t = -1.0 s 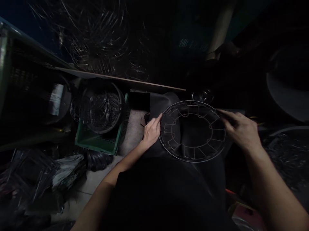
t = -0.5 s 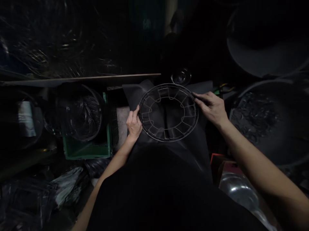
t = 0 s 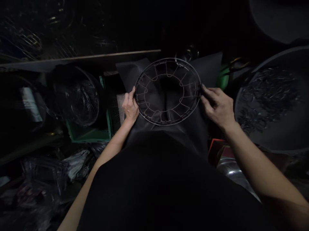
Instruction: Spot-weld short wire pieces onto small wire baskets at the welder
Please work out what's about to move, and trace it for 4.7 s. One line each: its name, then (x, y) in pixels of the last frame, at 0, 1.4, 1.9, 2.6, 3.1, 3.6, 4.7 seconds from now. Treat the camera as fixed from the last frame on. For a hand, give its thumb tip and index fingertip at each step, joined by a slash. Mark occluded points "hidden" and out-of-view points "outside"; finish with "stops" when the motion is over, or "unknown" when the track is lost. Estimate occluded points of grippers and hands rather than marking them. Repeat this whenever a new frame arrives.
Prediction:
round wire basket frame: (168, 91) (174, 98) (174, 98) (174, 98) (171, 99) (173, 98) (173, 99)
round wire grid base: hidden hidden hidden (179, 91) (172, 97) (175, 96) (174, 98)
left hand: (132, 98)/(134, 89) (93, 105)/(87, 102) unknown

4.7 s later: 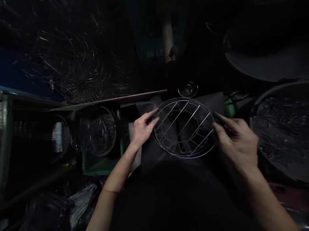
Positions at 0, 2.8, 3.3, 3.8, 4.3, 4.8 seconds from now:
round wire basket frame: (184, 129) (179, 112) (184, 113) (180, 95) (180, 93) (178, 82)
round wire grid base: (184, 126) (174, 117) (177, 119) (175, 101) (178, 99) (176, 90)
left hand: (158, 118)/(157, 109) (162, 117)/(166, 95) (164, 116)/(172, 98) (158, 102)/(167, 82) (161, 102)/(169, 85) (158, 97)/(167, 80)
right hand: (212, 122)/(212, 114) (226, 126)/(228, 129) unknown

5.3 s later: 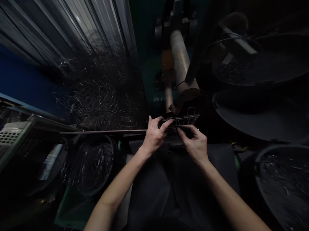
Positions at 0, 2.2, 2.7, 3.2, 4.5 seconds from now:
round wire basket frame: (179, 122) (177, 152) (178, 152) (180, 133) (183, 122)
round wire grid base: (178, 126) (176, 162) (177, 162) (180, 139) (182, 127)
left hand: (164, 131)/(172, 119) (163, 154)/(155, 126) (162, 150)/(163, 132) (164, 136)/(172, 123) (167, 128)/(174, 116)

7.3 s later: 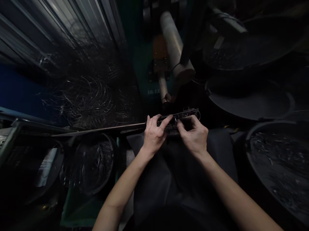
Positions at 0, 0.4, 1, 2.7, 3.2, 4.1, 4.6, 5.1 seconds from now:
round wire basket frame: (179, 120) (178, 114) (178, 110) (163, 135) (174, 127) (178, 123) (179, 119) (180, 114)
round wire grid base: (178, 125) (177, 119) (177, 115) (164, 143) (174, 134) (179, 129) (178, 125) (179, 119)
short wire piece: (176, 120) (175, 115) (175, 110) hidden hidden hidden hidden hidden
short wire piece: hidden hidden hidden hidden hidden (183, 121) (177, 118) (177, 115)
left hand: (163, 128)/(170, 116) (163, 123)/(170, 111) (162, 119)/(170, 107) (152, 144)/(138, 121) (158, 134)/(164, 118) (162, 130)/(172, 117) (163, 125)/(171, 113) (162, 124)/(171, 110)
right hand: (178, 120)/(180, 122) (177, 116)/(178, 117) (177, 111)/(178, 112) unknown

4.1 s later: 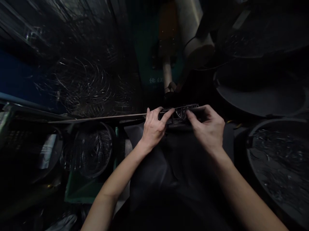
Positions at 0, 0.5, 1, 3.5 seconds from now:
round wire basket frame: (179, 116) (180, 111) (181, 106) (182, 118)
round wire grid base: (179, 121) (179, 117) (180, 111) (181, 125)
short wire piece: (183, 114) (178, 111) (178, 107) hidden
left hand: (161, 122)/(172, 109) (163, 117)/(172, 105) (162, 116)/(173, 101) (162, 124)/(167, 108)
right hand: (185, 112)/(187, 114) (180, 108)/(181, 109) (181, 104)/(183, 106) unknown

